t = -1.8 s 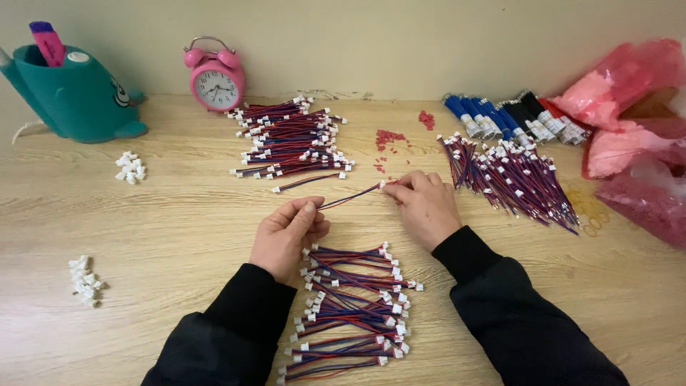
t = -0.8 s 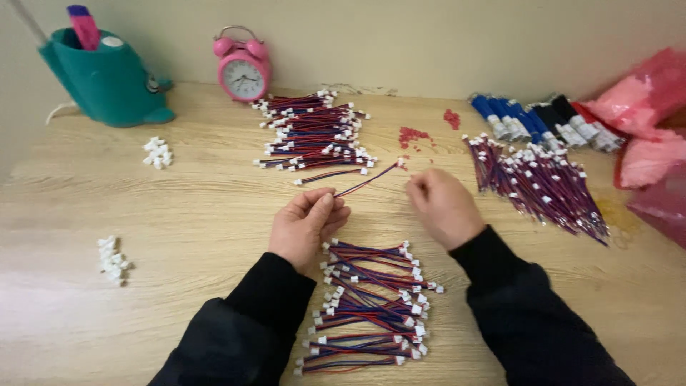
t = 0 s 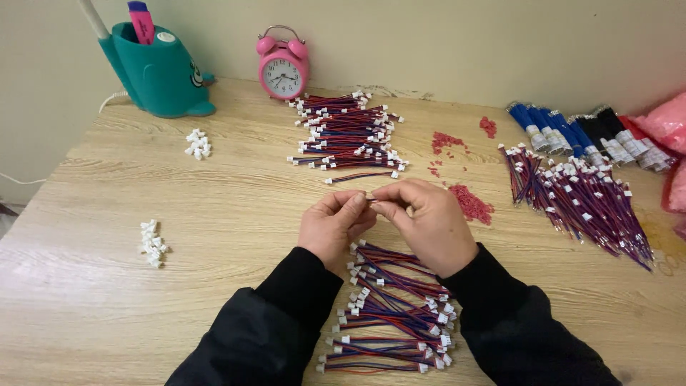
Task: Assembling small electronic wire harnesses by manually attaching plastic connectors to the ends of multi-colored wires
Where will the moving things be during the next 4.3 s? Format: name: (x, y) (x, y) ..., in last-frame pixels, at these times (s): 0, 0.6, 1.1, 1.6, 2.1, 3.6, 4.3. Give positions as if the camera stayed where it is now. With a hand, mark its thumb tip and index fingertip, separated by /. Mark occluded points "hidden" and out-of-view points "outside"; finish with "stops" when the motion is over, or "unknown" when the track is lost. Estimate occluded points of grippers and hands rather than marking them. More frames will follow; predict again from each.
red and blue wire with white connectors: (378, 200) (388, 202) (389, 204) (389, 207) (392, 208) (398, 255) (398, 255)
red and blue wire with white connectors: (361, 175) (361, 175) (361, 175) (361, 175) (361, 175) (360, 175) (397, 201)
left hand: (360, 197)/(362, 196) (363, 201)/(357, 189) (365, 203)/(359, 188) (364, 204)/(357, 188) (369, 206)/(362, 188) (360, 219)/(347, 185) (353, 195)/(361, 190)
right hand: (373, 205)/(371, 194) (368, 208)/(369, 202) (370, 210)/(374, 203) (368, 212)/(368, 208) (377, 210)/(374, 205) (370, 176)/(378, 173) (452, 232)/(438, 223)

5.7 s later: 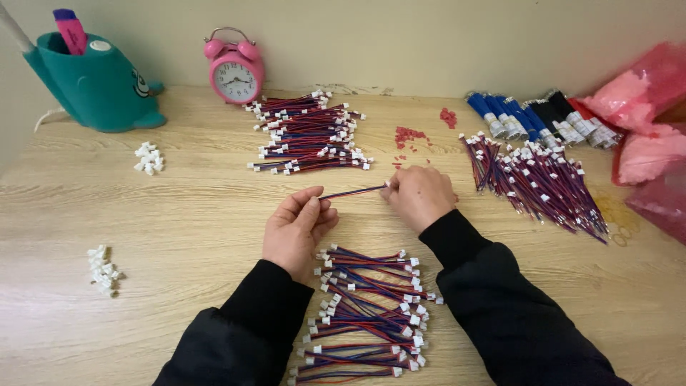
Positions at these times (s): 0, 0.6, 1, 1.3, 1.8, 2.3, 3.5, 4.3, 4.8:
red and blue wire with white connectors: (353, 192) (354, 184) (344, 200) (346, 202) (353, 207) (352, 211) (365, 246) (364, 253) (364, 253)
red and blue wire with white connectors: hidden hidden hidden hidden hidden hidden (321, 165) (318, 168) (341, 188)
left hand: (315, 200)/(321, 190) (319, 199)/(320, 191) (330, 205)/(328, 195) (330, 207)/(326, 195) (332, 212)/(325, 196) (329, 211)/(323, 194) (334, 222)/(343, 210) (324, 212)/(319, 190) (311, 194)/(311, 188)
right hand: (388, 192)/(391, 190) (386, 181)/(390, 162) (346, 206)/(341, 189) (342, 203)/(339, 195) (335, 211)/(335, 206) (333, 212)/(329, 209) (358, 167)/(360, 159) (348, 177)/(350, 170) (373, 189)/(372, 182)

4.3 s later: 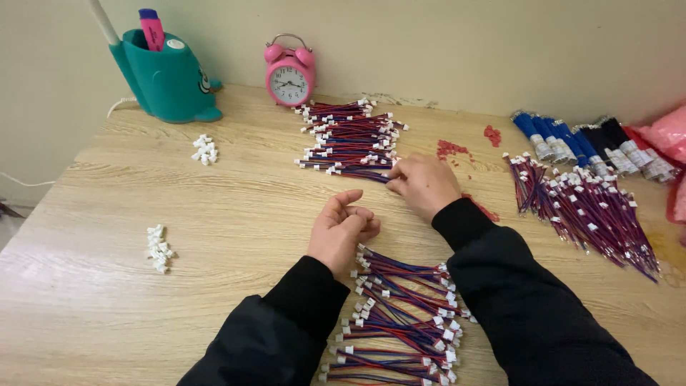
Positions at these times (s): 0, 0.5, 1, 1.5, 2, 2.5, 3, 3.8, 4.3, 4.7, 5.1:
red and blue wire with white connectors: (362, 174) (386, 195) (381, 190) (390, 192) (387, 199) (389, 205) (389, 202) (393, 209) (393, 212) stops
left hand: (365, 218)/(361, 196) (353, 199)/(352, 192) (336, 191)/(339, 192) (342, 192)/(343, 188) (360, 200)/(358, 195) (362, 203)/(361, 196) (367, 204)/(366, 198) (368, 207)/(362, 200) (369, 208)/(360, 198) (364, 210)/(355, 196) (370, 212)/(361, 195)
right hand: (390, 185)/(393, 179) (419, 200)/(418, 193) (438, 200)/(433, 195) (422, 209)/(430, 208) (424, 214)/(412, 208) (395, 227)/(396, 219) (397, 224)/(400, 209) (377, 210)/(374, 203) stops

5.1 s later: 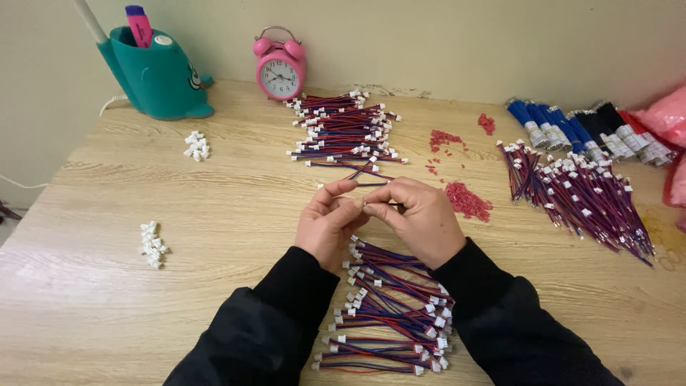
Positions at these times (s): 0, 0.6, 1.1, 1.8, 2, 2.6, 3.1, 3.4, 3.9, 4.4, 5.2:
red and blue wire with white connectors: (386, 205) (392, 213) (387, 254) (387, 254) (387, 254) (387, 254) hidden hidden hidden hidden hidden
red and blue wire with white connectors: (355, 175) (355, 175) (346, 180) (354, 180) (362, 186) (383, 181) (378, 186) (378, 199) (371, 196) (381, 200) (383, 206)
red and blue wire with white connectors: (360, 186) (360, 186) (360, 186) (352, 167) (355, 180) stops
left hand: (361, 202)/(352, 186) (363, 206)/(353, 183) (349, 218)/(336, 179) (339, 197)/(316, 178) (338, 186)/(341, 179) (341, 194)/(343, 185) (351, 192)/(350, 189) (349, 193)/(346, 188) (350, 192)/(350, 192) (354, 198)/(347, 186) (355, 200)/(345, 183)
right hand: (367, 204)/(364, 197) (373, 214)/(364, 202) (356, 178)/(357, 174) (376, 166)/(382, 163) (384, 187)/(392, 184) (428, 211)/(430, 203) (433, 192)/(436, 190) (401, 198)/(400, 180) (362, 195)/(354, 191) (359, 202)/(358, 194) (369, 204)/(362, 201)

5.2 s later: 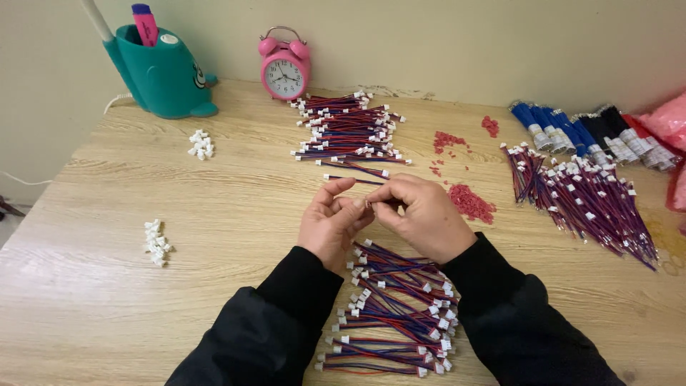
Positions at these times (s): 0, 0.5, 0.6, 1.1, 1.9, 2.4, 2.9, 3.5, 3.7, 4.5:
red and blue wire with white connectors: (389, 207) (395, 224) (393, 240) (391, 245) (391, 245) (391, 245) (391, 245) hidden hidden hidden
red and blue wire with white connectors: (360, 181) (360, 181) (360, 181) (371, 186) (393, 179) (394, 180) (395, 180) (397, 178) (383, 195) (380, 197)
left hand: (361, 201)/(351, 184) (362, 210)/(348, 185) (357, 209)/(345, 184) (344, 196)/(328, 180) (352, 197)/(356, 186) (353, 196)/(356, 186) (354, 195)/(356, 185) (362, 197)/(363, 188) (362, 198)/(364, 189) (362, 197)/(354, 184)
right hand: (376, 206)/(369, 202) (381, 189)/(378, 185) (372, 183)/(373, 175) (383, 191)/(392, 190) (439, 206)/(442, 201) (445, 191)/(445, 189) (446, 196)/(447, 186) (409, 210)/(406, 193) (391, 210)/(388, 194) (374, 205)/(373, 188)

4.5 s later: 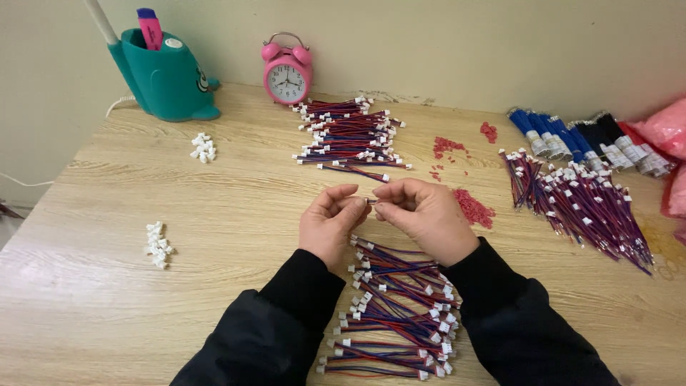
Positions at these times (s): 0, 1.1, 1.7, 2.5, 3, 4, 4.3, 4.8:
red and blue wire with white connectors: (381, 202) (390, 205) (390, 209) (391, 250) stops
red and blue wire with white connectors: (353, 170) (353, 170) (353, 170) (351, 169) (361, 180) (393, 185) (390, 184) (389, 191)
left hand: (362, 201)/(354, 188) (363, 205)/(352, 188) (362, 205)/(350, 187) (355, 218)/(347, 185) (339, 191)/(329, 181) (355, 201)/(354, 190) stops
right hand: (374, 209)/(374, 192) (368, 207)/(370, 200) (377, 209)/(369, 202) (373, 177)/(379, 172) (397, 185)/(398, 181) (431, 210)/(431, 201) (437, 191)/(440, 192) (425, 185)/(422, 191)

